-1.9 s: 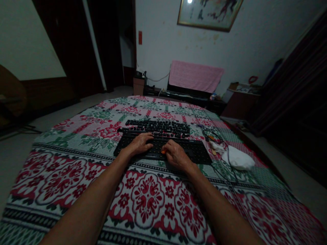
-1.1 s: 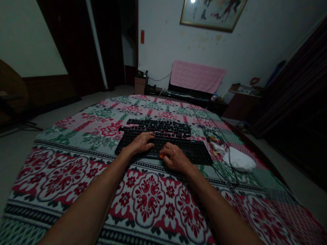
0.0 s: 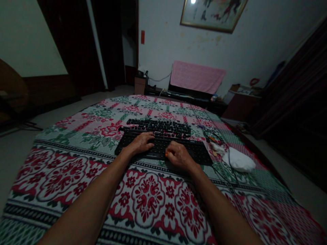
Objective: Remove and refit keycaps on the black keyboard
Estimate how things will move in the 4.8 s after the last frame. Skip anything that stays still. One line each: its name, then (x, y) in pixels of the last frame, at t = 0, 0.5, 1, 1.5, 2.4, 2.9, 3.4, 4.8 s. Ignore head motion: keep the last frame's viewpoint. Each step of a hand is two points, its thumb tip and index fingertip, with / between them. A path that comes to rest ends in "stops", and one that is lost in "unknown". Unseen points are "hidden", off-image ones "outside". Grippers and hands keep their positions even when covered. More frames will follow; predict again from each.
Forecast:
small orange tool: (167, 154) (168, 155) (171, 155) (172, 151) (178, 146) (176, 146) (176, 147) (179, 152)
right hand: (171, 153)/(167, 154) (171, 154)/(168, 155) (174, 155)/(170, 156) (175, 151)/(171, 151) (181, 146)/(177, 146) (180, 146)/(176, 146) (181, 147)/(177, 148) (181, 153)/(178, 153)

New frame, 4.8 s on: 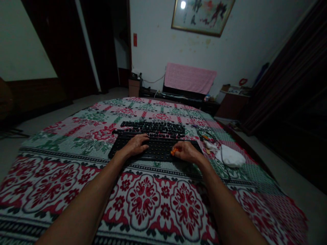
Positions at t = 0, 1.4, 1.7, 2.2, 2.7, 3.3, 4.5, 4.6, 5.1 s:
small orange tool: (174, 152) (178, 147) (176, 144) (175, 145) (177, 143) (160, 138) (174, 136) (171, 138) (173, 139)
left hand: (148, 146)/(149, 139) (148, 146)/(149, 139) (147, 146)/(149, 139) (159, 146)/(161, 141) (158, 145)/(159, 142) stops
right hand: (175, 153)/(172, 153) (181, 149)/(178, 149) (178, 145)/(175, 144) (178, 145)/(175, 145) (180, 144)/(176, 144) (164, 138)/(162, 139) (175, 137)/(172, 137) stops

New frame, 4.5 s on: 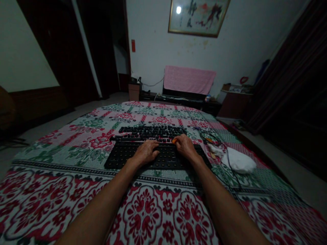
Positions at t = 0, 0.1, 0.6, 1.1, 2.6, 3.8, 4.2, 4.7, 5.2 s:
small orange tool: (175, 141) (172, 143) (174, 144) (174, 143) (176, 145) (183, 139) (185, 139) (179, 142) (177, 144)
right hand: (176, 142)/(173, 142) (175, 143)/(172, 142) (177, 143)/(173, 143) (177, 144)/(174, 143) (178, 145)/(177, 145) (187, 140)/(181, 138) (184, 140)/(181, 140) (182, 144)/(177, 141) (180, 145)/(176, 146)

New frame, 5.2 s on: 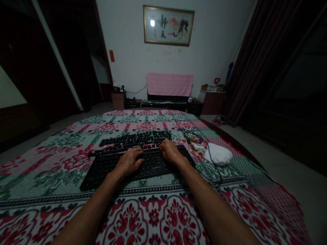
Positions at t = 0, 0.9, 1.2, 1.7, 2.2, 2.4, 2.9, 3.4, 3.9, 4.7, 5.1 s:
small orange tool: (161, 148) (165, 146) (166, 145) (165, 147) (165, 148) (165, 147) (166, 149) (165, 151) (165, 152) (164, 155) (170, 147)
right hand: (164, 149)/(160, 150) (167, 148)/(164, 147) (167, 147)/(164, 147) (168, 149)/(165, 149) (170, 150)/(165, 150) (169, 149)/(163, 149) (169, 150)/(165, 151) (168, 152)/(164, 154) (168, 152)/(164, 154) (167, 155)/(163, 158) (173, 147)/(169, 148)

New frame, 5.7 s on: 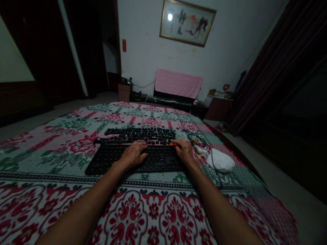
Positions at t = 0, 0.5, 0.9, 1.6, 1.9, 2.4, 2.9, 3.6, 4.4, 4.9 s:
small orange tool: (174, 144) (176, 144) (178, 145) (175, 148) (180, 146) (174, 152) stops
right hand: (177, 146)/(172, 144) (178, 147)/(172, 145) (181, 145)/(177, 145) (177, 149)/(173, 149) (181, 146)/(178, 147) (179, 154)/(173, 153) (177, 155)/(171, 154) (176, 154)/(170, 152) (176, 155)/(170, 154) (178, 155)/(172, 153)

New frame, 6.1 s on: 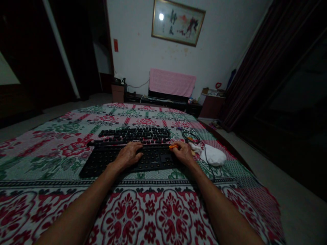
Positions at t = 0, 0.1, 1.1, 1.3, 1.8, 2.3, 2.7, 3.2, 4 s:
small orange tool: (173, 146) (174, 146) (171, 148) (164, 153) (164, 154) (163, 159) (171, 152) (169, 155) (169, 157)
right hand: (175, 148)/(171, 146) (175, 148)/(172, 147) (174, 150)/(169, 149) (170, 153)/(164, 152) (167, 155)/(163, 155) (167, 159)/(163, 159) (173, 154)/(169, 153) (172, 157)/(167, 156) (171, 159)/(167, 158)

